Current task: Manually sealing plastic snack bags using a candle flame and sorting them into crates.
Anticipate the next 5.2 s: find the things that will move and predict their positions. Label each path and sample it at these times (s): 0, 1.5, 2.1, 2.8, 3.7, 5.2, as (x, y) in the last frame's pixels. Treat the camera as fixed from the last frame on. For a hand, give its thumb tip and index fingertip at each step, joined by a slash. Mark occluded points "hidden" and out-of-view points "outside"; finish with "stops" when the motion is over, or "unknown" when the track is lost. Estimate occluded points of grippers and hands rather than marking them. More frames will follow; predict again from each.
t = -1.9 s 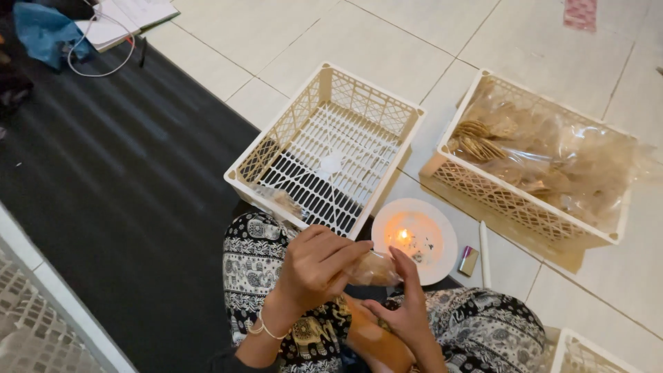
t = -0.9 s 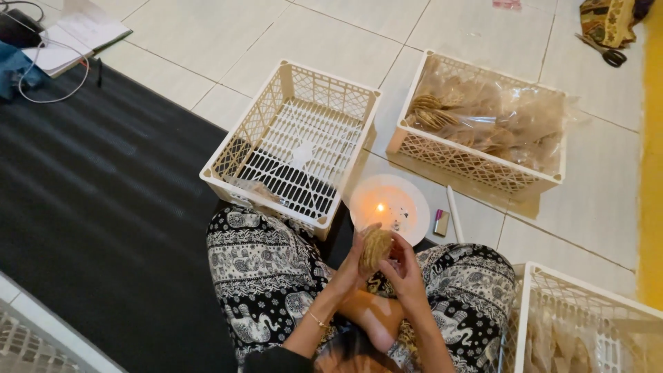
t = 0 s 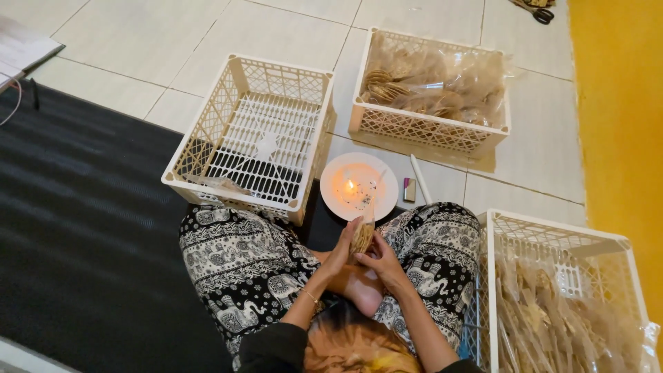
clear plastic bag of round crackers: (363, 234) (367, 239) (371, 236) (372, 237) (367, 248) (369, 249)
left hand: (363, 231)/(364, 213) (367, 234)/(369, 219) (364, 235)/(367, 221) (368, 250)/(364, 225) (369, 248)/(358, 251) (371, 253)/(368, 251)
right hand: (352, 257)/(362, 227) (351, 263)/(358, 238) (352, 264)/(361, 233) (349, 260)/(372, 234) (374, 237)/(374, 234) (376, 237)/(378, 229)

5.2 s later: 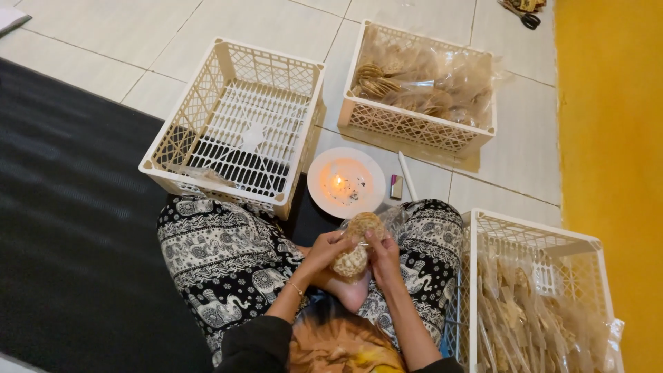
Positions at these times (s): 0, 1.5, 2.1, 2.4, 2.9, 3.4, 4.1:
left hand: (360, 246)/(356, 244) (365, 262)/(357, 245) (362, 259)/(356, 246) (361, 252)/(359, 246) (363, 254)/(356, 242) (368, 267)/(343, 212) (365, 248)/(343, 214)
right hand: (365, 231)/(368, 223) (381, 227)/(375, 222) (387, 224)/(380, 216) (379, 225)/(377, 213) (381, 222)/(374, 214) (376, 223)/(373, 213) (363, 229)/(378, 212)

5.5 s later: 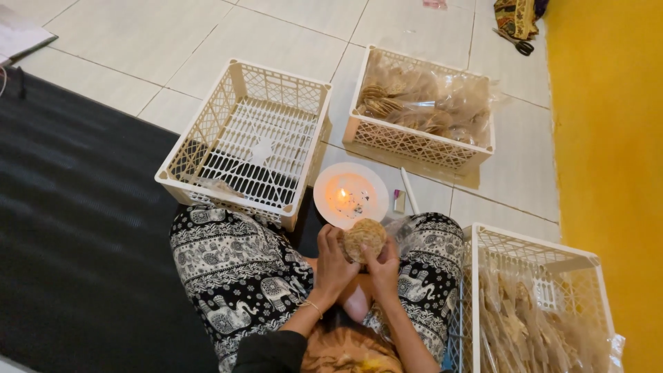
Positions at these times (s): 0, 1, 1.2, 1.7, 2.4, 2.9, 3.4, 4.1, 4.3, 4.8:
clear plastic bag of round crackers: (365, 239) (374, 237) (372, 236) (370, 232) (372, 235) (368, 241) (364, 240) (363, 251) (356, 241) (342, 227)
left hand: (356, 253)/(345, 228) (351, 257)/(354, 235) (360, 254)/(351, 235) (360, 253)/(350, 236) (360, 256)/(351, 237) (368, 256)/(353, 242) (365, 256)/(347, 222) (361, 254)/(352, 240) (359, 242)/(351, 228) (336, 220)/(335, 219)
right hand: (360, 244)/(374, 229) (352, 252)/(374, 234) (356, 249)/(377, 226) (354, 250)/(391, 219) (373, 242)/(396, 224) (390, 236)/(385, 223) (385, 236)/(381, 226) (391, 229)/(383, 222) (380, 223)/(370, 217) (363, 209)/(357, 204)

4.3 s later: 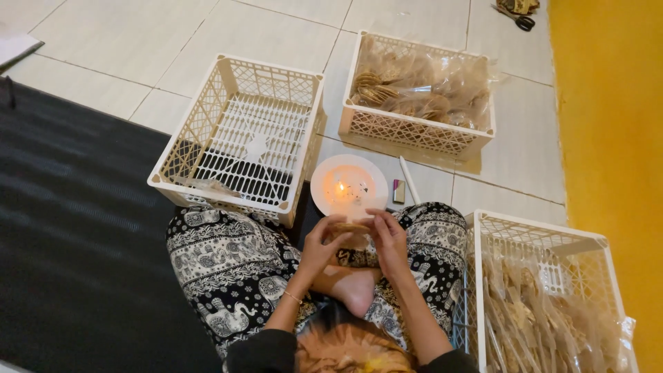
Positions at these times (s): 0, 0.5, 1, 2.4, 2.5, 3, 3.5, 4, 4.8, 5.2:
clear plastic bag of round crackers: (351, 234) (338, 220) (334, 221) (329, 211) (329, 211) (331, 211) (337, 207) stops
left hand: (355, 236)/(347, 221) (332, 213)/(331, 212) (331, 208)/(329, 206) (316, 190)/(320, 185) (321, 190)/(322, 186) (322, 194)/(322, 193) (332, 189)/(329, 182) (344, 197)/(336, 200) stops
right hand: (375, 215)/(365, 209) (359, 200)/(352, 196) (352, 202)/(351, 202) (351, 201)/(351, 196) (348, 205)/(351, 196) (351, 204)/(351, 201) (349, 204)/(350, 201) (354, 198)/(352, 194) (368, 197)/(360, 192) (353, 202)/(351, 201)

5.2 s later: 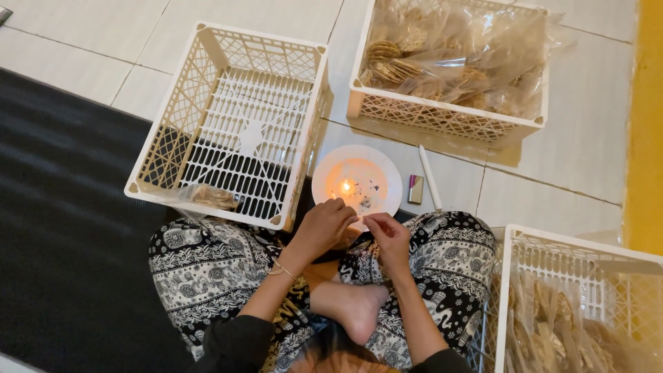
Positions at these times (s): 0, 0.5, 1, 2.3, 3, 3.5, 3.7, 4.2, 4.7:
right hand: (367, 220)/(364, 219) (385, 213)/(372, 208) (374, 215)/(369, 208) (398, 212)/(387, 203) (383, 213)/(367, 213) (370, 217)/(368, 216) (379, 214)/(369, 213) (372, 216)/(363, 213) (363, 220)/(359, 222)

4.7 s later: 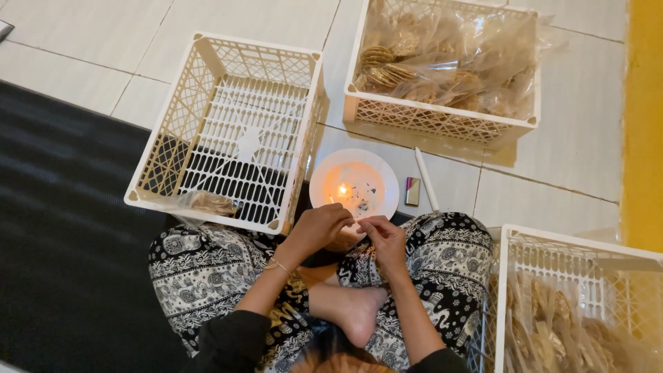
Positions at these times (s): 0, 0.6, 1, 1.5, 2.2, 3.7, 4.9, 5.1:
left hand: (349, 221)/(345, 226) (343, 219)/(338, 223) (341, 218)/(336, 224) (334, 218)/(333, 224) (325, 215)/(323, 219) (339, 214)/(331, 202) (327, 223)/(323, 226) (321, 220)/(319, 225)

